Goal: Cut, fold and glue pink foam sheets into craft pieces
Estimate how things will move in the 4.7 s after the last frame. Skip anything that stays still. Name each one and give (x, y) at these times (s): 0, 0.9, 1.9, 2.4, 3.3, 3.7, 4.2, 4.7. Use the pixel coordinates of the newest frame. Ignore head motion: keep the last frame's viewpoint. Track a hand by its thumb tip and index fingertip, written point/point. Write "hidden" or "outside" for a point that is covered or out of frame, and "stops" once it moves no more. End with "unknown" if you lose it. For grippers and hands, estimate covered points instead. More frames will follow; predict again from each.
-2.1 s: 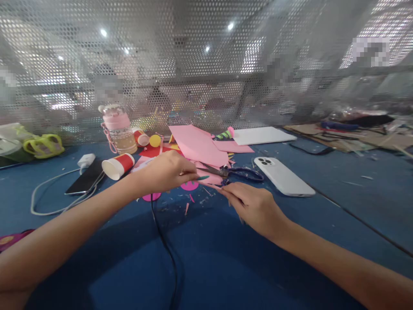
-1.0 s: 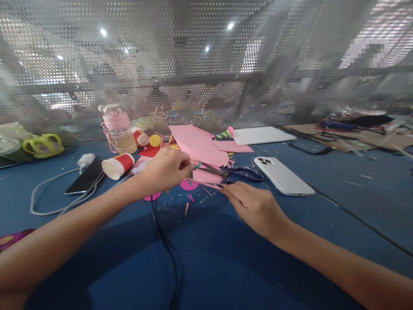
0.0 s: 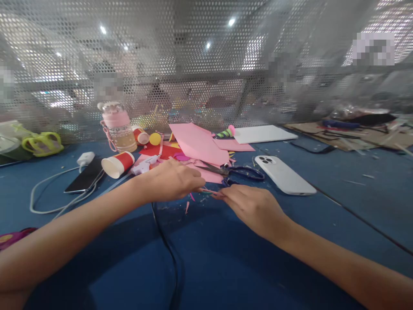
blue-handled scissors: (233, 172) (233, 172) (233, 172) (233, 172) (233, 172) (234, 180) (227, 173) (243, 167)
thin pink foam strip: (209, 191) (202, 185) (214, 190) (198, 188) (191, 167) (181, 161) (177, 156) (176, 152)
left hand: (197, 186)/(191, 189) (179, 153)/(183, 147) (204, 186)/(200, 189) (184, 154)/(186, 150) (194, 167)/(193, 164) (186, 159)/(185, 160) (176, 159)/(177, 155) (172, 156)/(175, 151)
right hand: (221, 195)/(222, 197) (225, 189)/(218, 188) (224, 194)/(218, 195) (227, 191)/(217, 188) (206, 163)/(201, 165) (229, 168)/(236, 157) (231, 182)/(234, 177) (241, 166)/(244, 156)

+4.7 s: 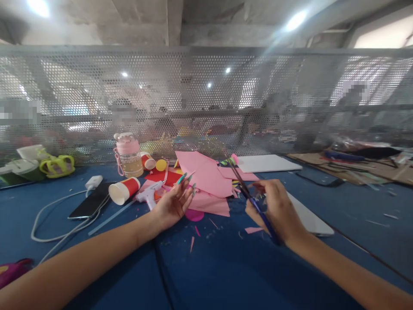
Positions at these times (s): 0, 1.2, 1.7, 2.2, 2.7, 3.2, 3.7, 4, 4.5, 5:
blue-handled scissors: (253, 201) (256, 220) (258, 220) (255, 220) (259, 221) (255, 221) (246, 207) (247, 207) (241, 221) (238, 214)
thin pink foam strip: (185, 181) (193, 185) (198, 193) (199, 192) (200, 195) (197, 195) (189, 180) (188, 180) (200, 206) (180, 190)
left hand: (180, 185)/(184, 180) (203, 186)/(207, 178) (209, 196)/(215, 186) (208, 194)/(213, 185) (211, 197)/(215, 187) (211, 195)/(212, 189) (199, 179)/(198, 180) (196, 177)/(193, 184) (209, 196)/(203, 207) (184, 178)/(180, 188)
right hand: (251, 200)/(252, 190) (241, 215)/(239, 227) (242, 211)/(242, 228) (228, 218)/(241, 225) (233, 209)/(248, 239) (227, 207)/(248, 239) (227, 190)/(246, 214) (235, 186)/(252, 221) (238, 192)/(239, 239) (242, 199)/(226, 227)

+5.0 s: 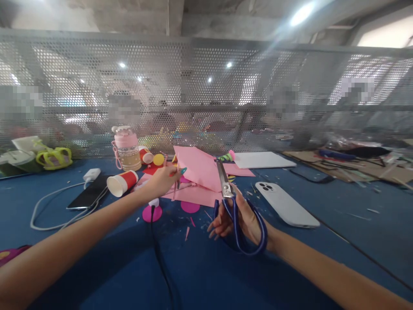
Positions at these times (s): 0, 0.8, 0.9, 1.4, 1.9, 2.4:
blue-handled scissors: (230, 205) (253, 193) (252, 195) (243, 206) stops
thin pink foam strip: (176, 183) (194, 184) (195, 181) (192, 174) (200, 179) (202, 182)
left hand: (181, 171)/(177, 181) (200, 181)/(199, 191) (200, 179)/(199, 190) (193, 168)/(200, 184) (202, 178)/(206, 192) (203, 182)/(203, 199)
right hand: (235, 191)/(219, 217) (245, 181)/(240, 205) (243, 188)/(242, 209) (222, 203)/(234, 214) (220, 207)/(234, 217) (222, 207)/(233, 217)

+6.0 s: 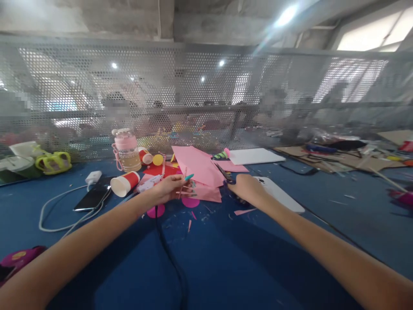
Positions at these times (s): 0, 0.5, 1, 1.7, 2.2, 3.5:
thin pink foam strip: (187, 185) (189, 190) (190, 188) (197, 196) (192, 189) (185, 193)
left hand: (190, 181)/(188, 182) (194, 187)/(196, 187) (192, 184)/(197, 183) (205, 200)/(206, 198) (198, 189)/(201, 195) (189, 196)/(184, 208)

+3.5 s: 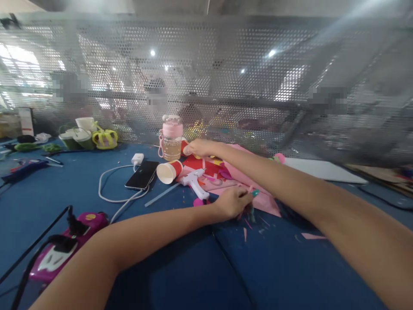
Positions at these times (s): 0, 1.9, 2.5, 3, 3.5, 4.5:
white hot glue gun: (193, 181) hidden (206, 165) (288, 143) (315, 182) (294, 192)
thin pink foam strip: (249, 191) (276, 161) (365, 166) (297, 164) (257, 175) (255, 180)
left hand: (252, 195)/(248, 208) (280, 165)/(287, 153) (394, 177)/(404, 166) (302, 171)/(294, 160) (260, 179)/(253, 171) (258, 184)/(257, 177)

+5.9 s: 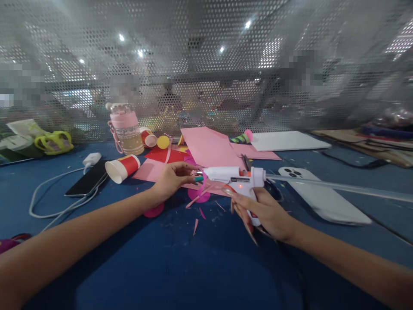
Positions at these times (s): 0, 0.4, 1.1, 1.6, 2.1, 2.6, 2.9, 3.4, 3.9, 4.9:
white hot glue gun: (239, 180) (239, 179) (239, 179) (240, 179) (239, 179) (240, 178) (238, 180) (241, 178) (239, 180) (175, 188)
thin pink foam strip: (197, 174) (197, 174) (197, 173) (198, 174) (197, 174) (198, 176) (198, 178) (198, 173) (197, 173) (138, 116)
left hand: (199, 180)/(198, 170) (200, 179)/(199, 169) (199, 179)/(198, 170) (198, 182)/(198, 171) (199, 181)/(198, 171) (199, 184)/(199, 172) (200, 185)/(199, 174) (200, 180)/(198, 171) (200, 181)/(197, 172) (147, 120)/(141, 114)
right hand: (229, 193)/(245, 221) (229, 192)/(245, 222) (228, 191)/(245, 220) (230, 192)/(239, 214) (230, 194)/(233, 209) (229, 192)/(242, 216) (229, 194)/(235, 212) (229, 192)/(236, 211) (229, 194)/(244, 217) (184, 202)/(184, 192)

